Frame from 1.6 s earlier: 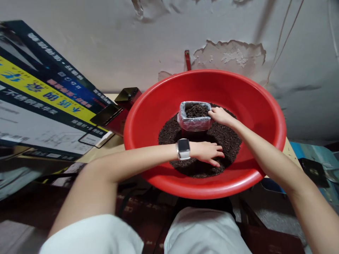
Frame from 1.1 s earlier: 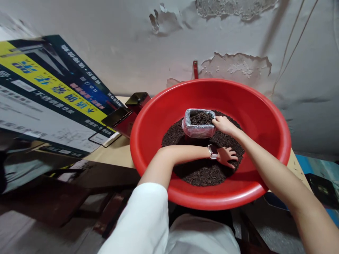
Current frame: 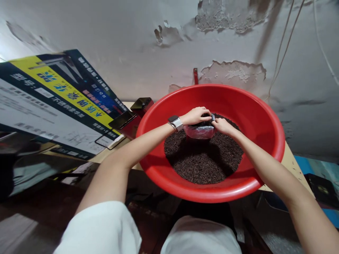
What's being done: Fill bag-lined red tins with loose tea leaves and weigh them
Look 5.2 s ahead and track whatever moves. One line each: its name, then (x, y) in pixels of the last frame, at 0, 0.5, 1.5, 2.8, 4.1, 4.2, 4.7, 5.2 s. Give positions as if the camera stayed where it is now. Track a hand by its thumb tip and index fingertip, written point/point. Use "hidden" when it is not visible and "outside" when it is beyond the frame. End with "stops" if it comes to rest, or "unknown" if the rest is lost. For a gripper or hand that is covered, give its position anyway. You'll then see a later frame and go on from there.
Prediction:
left hand: (211, 118)/(211, 116) (205, 120)/(208, 121) (222, 141)/(223, 141) (204, 115)/(203, 112) (179, 100)/(185, 104) (180, 102)/(185, 105) (180, 105)/(175, 99) (177, 104)/(177, 100)
right hand: (213, 121)/(212, 126) (212, 121)/(212, 126) (212, 122)/(211, 126) (210, 121)/(211, 127) (194, 103)/(199, 106) (203, 98)/(206, 103) (239, 128)/(241, 128) (268, 169)/(269, 167)

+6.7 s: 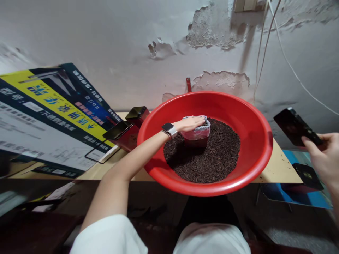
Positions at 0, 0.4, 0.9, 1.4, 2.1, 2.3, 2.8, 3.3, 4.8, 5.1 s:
clear plastic liner bag: (198, 131) (198, 131) (198, 131) (194, 130) (193, 127) (192, 119) (191, 116) (192, 115) (192, 119) (194, 121)
black tin lid: (297, 128) (219, 99) (219, 115) (219, 124) (213, 131) stops
right hand: (301, 140)/(314, 141) (229, 96)/(234, 94) unknown

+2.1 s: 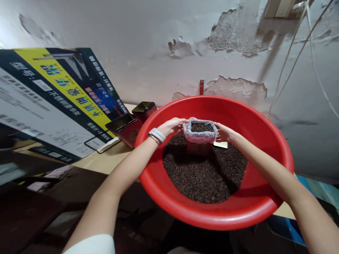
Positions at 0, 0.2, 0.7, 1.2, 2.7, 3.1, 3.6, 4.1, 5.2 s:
clear plastic liner bag: (200, 133) (200, 124) (201, 121) (202, 120) (200, 124) (202, 127) (208, 131) (207, 130) hidden
black tin lid: (221, 143) (221, 143) (221, 143) (221, 143) (221, 143) (221, 143) (220, 141) (219, 139) (199, 126)
left hand: (190, 122)/(186, 123) (186, 115)/(184, 114) (188, 123)/(182, 127) (183, 123)/(184, 118) (198, 125)/(196, 121) (198, 126)/(202, 127) (207, 131)/(205, 136) (209, 131)/(206, 136) (190, 121)/(186, 121)
right hand: (213, 123)/(214, 131) (216, 122)/(218, 119) (217, 123)/(217, 119) (221, 124)/(220, 117) (203, 122)/(203, 115) (205, 128)/(202, 126) (221, 143)/(221, 142) (219, 145)/(215, 145) unknown

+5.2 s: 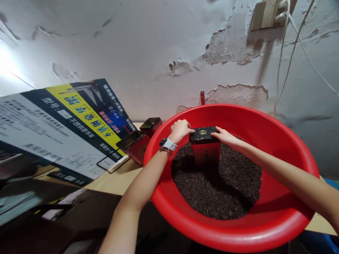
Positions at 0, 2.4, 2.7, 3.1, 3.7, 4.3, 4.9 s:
left hand: (196, 130)/(192, 131) (202, 128)/(201, 133) (202, 128)/(201, 133) (201, 128)/(200, 134) (205, 138)/(198, 124) (207, 141)/(200, 123) (202, 131)/(202, 132)

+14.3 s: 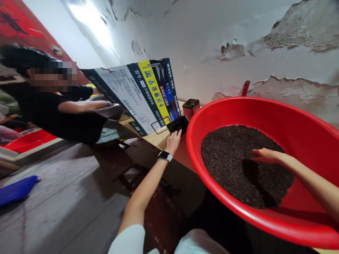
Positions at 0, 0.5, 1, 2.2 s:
empty red tin: (179, 128) (155, 133) hidden outside
left hand: (178, 137)/(181, 130) (151, 150)/(156, 137) unknown
right hand: (253, 159)/(251, 156) (259, 143)/(257, 140) unknown

